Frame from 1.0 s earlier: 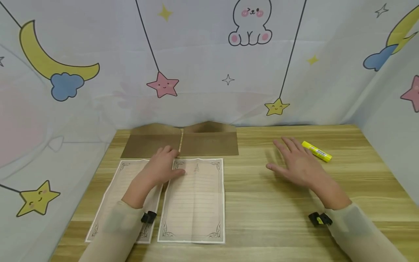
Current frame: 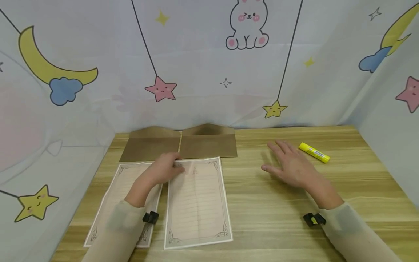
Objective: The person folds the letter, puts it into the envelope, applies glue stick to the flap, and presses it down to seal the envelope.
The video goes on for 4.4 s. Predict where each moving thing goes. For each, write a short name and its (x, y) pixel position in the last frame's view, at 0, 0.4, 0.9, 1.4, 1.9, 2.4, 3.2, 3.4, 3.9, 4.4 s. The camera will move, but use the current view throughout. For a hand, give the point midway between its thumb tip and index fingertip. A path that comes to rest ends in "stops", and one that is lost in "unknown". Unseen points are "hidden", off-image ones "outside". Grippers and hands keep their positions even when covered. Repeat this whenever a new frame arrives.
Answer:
cream letter paper with ornate border: (197, 202) (203, 197) (224, 186) (233, 180) (235, 168) (235, 164) (233, 163) (231, 164) (234, 168) (241, 176)
left hand: (181, 164) (186, 159) (197, 150) (206, 146) (206, 147) (213, 158) (207, 150) (206, 150) (204, 154) (216, 163)
right hand: (261, 154) (256, 156) (246, 158) (247, 159) (253, 152) (253, 149) (252, 146) (253, 146) (251, 145) (248, 147)

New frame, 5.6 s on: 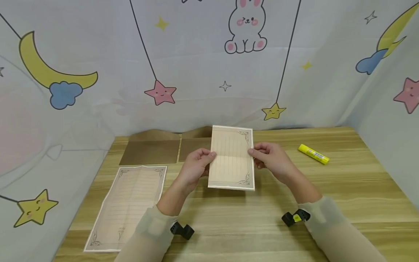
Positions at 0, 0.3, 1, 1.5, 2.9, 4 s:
cream letter paper with ornate border: (232, 158) (235, 156) (234, 164) (232, 164) (232, 172) (236, 172)
left hand: (212, 155) (214, 157) (211, 155) (212, 154) (218, 158) (221, 161)
right hand: (245, 152) (247, 151) (247, 153) (246, 154) (218, 153) (221, 154)

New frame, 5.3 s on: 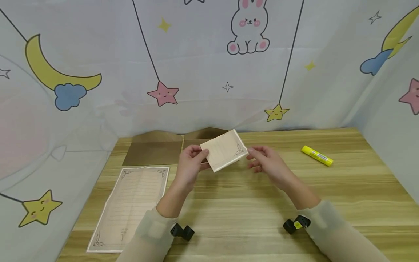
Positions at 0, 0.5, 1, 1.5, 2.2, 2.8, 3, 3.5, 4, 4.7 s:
cream letter paper with ornate border: (224, 151) (229, 151) (236, 150) (246, 153) (259, 156) (263, 155) (263, 156) (262, 154) stops
brown kraft envelope: (202, 137) (202, 137) (202, 137) (202, 137) (210, 147) (212, 150) (215, 157) (220, 178) (218, 184) (219, 185)
left hand: (204, 150) (213, 157) (213, 154) (198, 146) (193, 150) (196, 157) (197, 161) (198, 174) (195, 171) (195, 175)
right hand: (245, 148) (234, 153) (241, 150) (252, 149) (264, 149) (269, 150) (270, 149) (268, 149) stops

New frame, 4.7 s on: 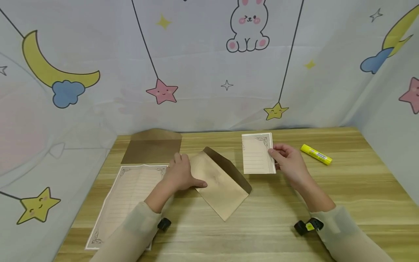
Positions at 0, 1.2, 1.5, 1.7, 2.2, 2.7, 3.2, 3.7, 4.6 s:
cream letter paper with ornate border: (258, 154) (246, 149) (243, 151) (241, 154) (237, 159) (238, 159) (237, 162) (240, 157) hidden
brown kraft envelope: (217, 183) (217, 165) (219, 165) (219, 165) (220, 165) (221, 166) (225, 166) (229, 161) (229, 161)
left hand: (194, 173) (195, 151) (197, 151) (198, 150) (198, 150) (200, 150) (204, 150) (207, 154) (209, 157)
right hand: (264, 149) (253, 146) (251, 147) (248, 149) (239, 153) (236, 154) (234, 160) (237, 154) (234, 156)

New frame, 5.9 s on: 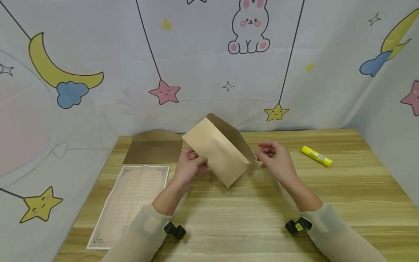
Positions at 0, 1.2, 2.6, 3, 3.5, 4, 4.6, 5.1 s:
brown kraft envelope: (219, 150) (225, 151) (238, 170) (238, 170) (235, 175) stops
yellow glue stick: (317, 156) (317, 156) (317, 156) (317, 156) (317, 156) (317, 156) (309, 154) (307, 153)
left hand: (201, 154) (193, 151) (206, 171) (207, 174) (207, 168) (208, 159) (207, 157) unknown
right hand: (252, 149) (251, 162) (262, 169) (262, 169) (265, 166) (286, 149) (302, 149) (303, 152)

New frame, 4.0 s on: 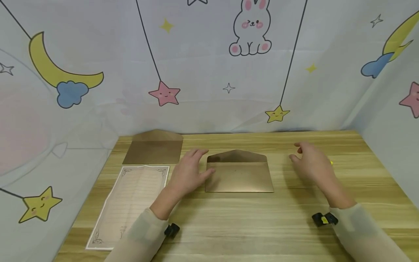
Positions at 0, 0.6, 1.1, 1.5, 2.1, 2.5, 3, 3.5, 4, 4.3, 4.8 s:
yellow glue stick: (331, 162) (310, 155) (308, 154) (299, 146) (255, 155) (234, 165) (228, 167) stops
right hand: (286, 150) (302, 150) (303, 153) (293, 146) (255, 149) (236, 160) (230, 164) (232, 162) (231, 163) (233, 161) (233, 165)

